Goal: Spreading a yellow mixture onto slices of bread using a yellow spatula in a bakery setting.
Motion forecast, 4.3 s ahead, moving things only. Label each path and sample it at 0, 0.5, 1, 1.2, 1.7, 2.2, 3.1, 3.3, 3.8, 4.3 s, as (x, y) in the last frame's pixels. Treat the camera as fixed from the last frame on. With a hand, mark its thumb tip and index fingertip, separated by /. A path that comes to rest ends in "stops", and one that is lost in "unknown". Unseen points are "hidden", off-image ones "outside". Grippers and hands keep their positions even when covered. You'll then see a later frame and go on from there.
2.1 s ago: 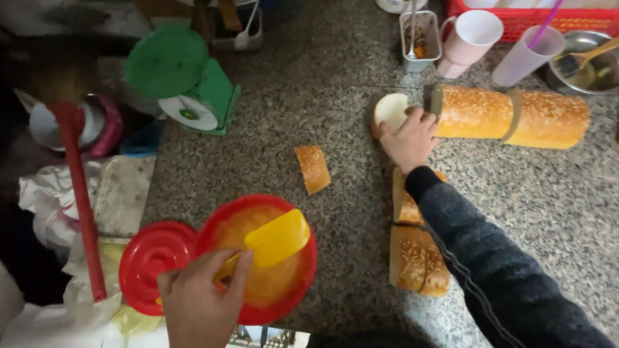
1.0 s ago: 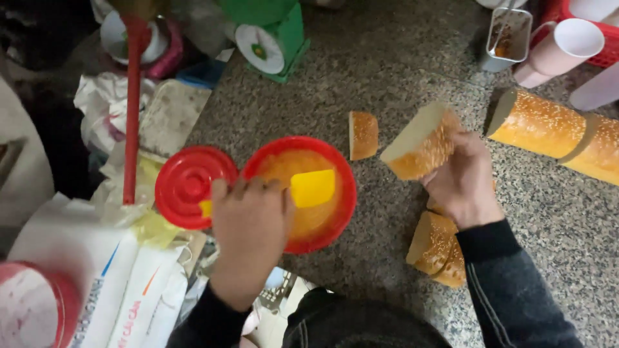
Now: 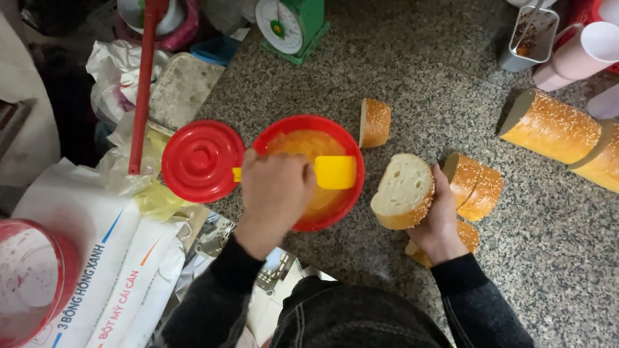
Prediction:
yellow spatula: (302, 173) (335, 157) (321, 174) (303, 166) (329, 182) (300, 154) (299, 166) (303, 170) (295, 168) (328, 203)
sesame bread slice: (403, 191) (394, 195) (400, 200) (397, 205) (408, 208) (401, 207) (407, 196) (405, 195) (405, 186) (414, 179)
left hand: (314, 172)/(307, 179) (333, 153)/(339, 156) (328, 175)/(314, 169) (317, 159)/(305, 159) (343, 175)/(329, 183) (313, 144)/(306, 141) (311, 177)/(313, 185) (309, 177)/(314, 186) (304, 168)/(298, 167) (339, 208)/(334, 198)
right hand: (438, 161)/(401, 163) (429, 158)/(390, 161) (433, 166)/(399, 167) (430, 169)/(398, 165) (439, 168)/(403, 166) (432, 169)/(390, 169) (438, 169)/(404, 167) (442, 179)/(410, 176) (447, 166)/(410, 162) (447, 160)/(411, 153)

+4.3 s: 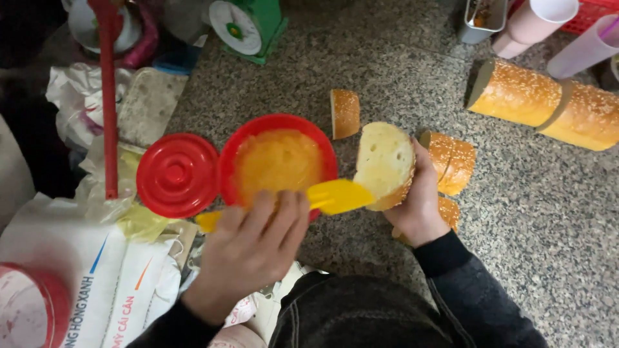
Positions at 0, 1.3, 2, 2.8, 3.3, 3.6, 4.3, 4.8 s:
yellow spatula: (295, 204) (285, 201) (296, 207) (253, 206) (249, 186) (269, 171) (265, 176) (297, 160)
sesame bread slice: (385, 165) (381, 195) (389, 193) (361, 170) (362, 159) (376, 172) (381, 184) (360, 190)
left hand: (306, 207)/(300, 198) (306, 194)/(289, 204) (314, 198)/(293, 217) (268, 202)/(253, 197) (261, 184)/(253, 186) (285, 177)/(283, 191) (275, 178)/(268, 179) (296, 158)/(296, 150)
right hand: (413, 141)/(379, 140) (396, 151)/(367, 159) (408, 148)/(377, 154) (352, 192)/(380, 152) (348, 178)/(378, 130) (392, 150)/(386, 138) (406, 152)/(375, 158) (385, 147)/(355, 152)

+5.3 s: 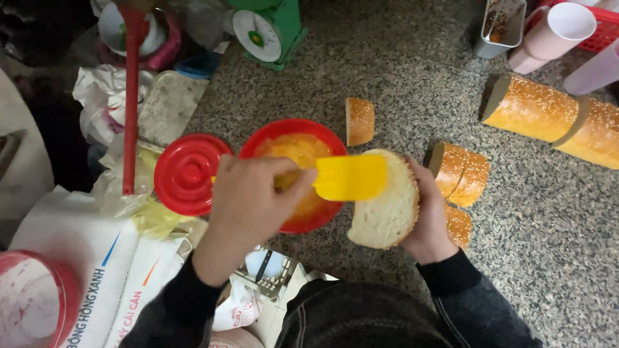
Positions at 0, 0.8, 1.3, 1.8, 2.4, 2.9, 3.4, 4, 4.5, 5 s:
yellow spatula: (306, 180) (305, 168) (281, 174) (305, 186) (289, 168) (294, 178) (312, 179) (337, 184) (343, 177) (304, 194)
sesame bread slice: (384, 200) (392, 205) (395, 203) (393, 211) (395, 198) (396, 194) (388, 178) (385, 219) (392, 222) (400, 199)
left hand: (317, 171)/(305, 177) (317, 162)/(306, 162) (295, 165)/(282, 170) (318, 178)/(306, 183) (306, 175)/(307, 184) (304, 180)/(298, 189) (319, 166)/(312, 174) (361, 186)/(332, 178) (367, 182)/(341, 174) (323, 189)/(301, 196)
right hand: (412, 162)/(384, 163) (417, 164)/(394, 177) (422, 163)/(391, 170) (416, 169)/(389, 180) (424, 173)/(396, 175) (431, 171)/(397, 171) (421, 153)/(382, 152) (384, 173)/(364, 174) (396, 178)/(368, 178) (415, 157)/(385, 167)

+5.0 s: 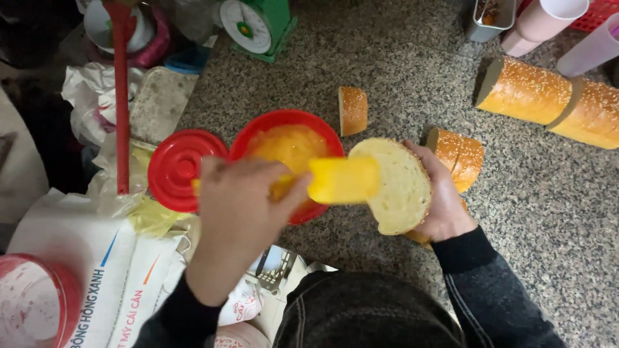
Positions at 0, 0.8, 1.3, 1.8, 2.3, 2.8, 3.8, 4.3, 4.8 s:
yellow spatula: (295, 183) (280, 177) (289, 187) (300, 182) (299, 187) (296, 178) (260, 154) (216, 182) (216, 173)
sesame bread slice: (394, 186) (429, 183) (490, 231) (491, 177) (487, 173) stops
sesame bread slice: (494, 85) (494, 85) (494, 85) (494, 85) (494, 85) (495, 79) (456, 59) (391, 132) (373, 168)
left hand: (314, 177)/(293, 185) (290, 174)/(270, 178) (301, 189)/(281, 195) (312, 184)/(292, 190) (312, 190)/(292, 189) (304, 179)/(289, 179) (265, 154)/(256, 152) (211, 185)/(219, 209) (211, 172)/(224, 193)
right hand: (408, 143)/(378, 154) (461, 145)/(415, 147) (521, 215)/(508, 205) (515, 155)/(499, 156) (512, 143)/(509, 138) (489, 85)/(506, 87) (437, 62)/(491, 44) (428, 98)/(382, 99) (394, 132)/(362, 138)

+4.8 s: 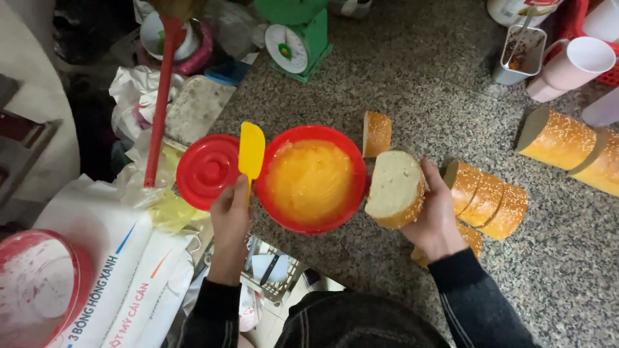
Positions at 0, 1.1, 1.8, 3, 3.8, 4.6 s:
yellow spatula: (249, 176) (320, 185) (317, 169) (334, 151) (324, 185) (290, 174)
sesame bread slice: (397, 189) (405, 212) (409, 202) (408, 225) (412, 224) (422, 225)
left hand: (245, 174)/(253, 196) (325, 185)/(322, 192) (326, 174)/(312, 168) (357, 146)/(331, 148) (337, 173)/(321, 188) (303, 169)/(285, 182)
right hand: (423, 157)/(390, 160) (434, 184)/(405, 187) (439, 171)/(408, 174) (428, 181)/(403, 182) (435, 179)/(402, 189) (444, 191)/(427, 201)

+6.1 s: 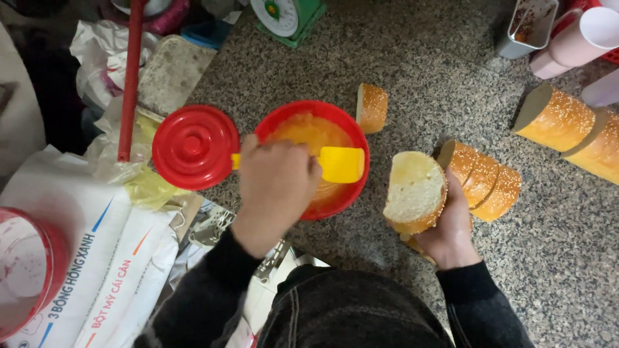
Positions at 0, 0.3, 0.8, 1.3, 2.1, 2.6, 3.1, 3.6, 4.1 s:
yellow spatula: (306, 163) (323, 161) (335, 187) (380, 174) (315, 168) (336, 193) (325, 180) (353, 206) (317, 199)
sesame bread slice: (416, 192) (409, 177) (409, 186) (409, 222) (417, 200) (420, 195) (425, 196) (425, 201) (569, 222)
left hand: (315, 167)/(304, 174) (334, 166)/(317, 164) (355, 189)/(334, 183) (369, 186)/(400, 174) (336, 158)/(303, 179) (356, 187)/(331, 182) (342, 175)/(323, 175) (375, 203)/(343, 212) (330, 197)/(307, 203)
right hand: (447, 163)/(411, 166) (447, 152)/(404, 146) (438, 153)/(400, 161) (409, 166)/(383, 178) (438, 156)/(406, 166) (452, 154)/(414, 157) (463, 158)/(415, 155) (456, 164)/(423, 166) (609, 234)/outside

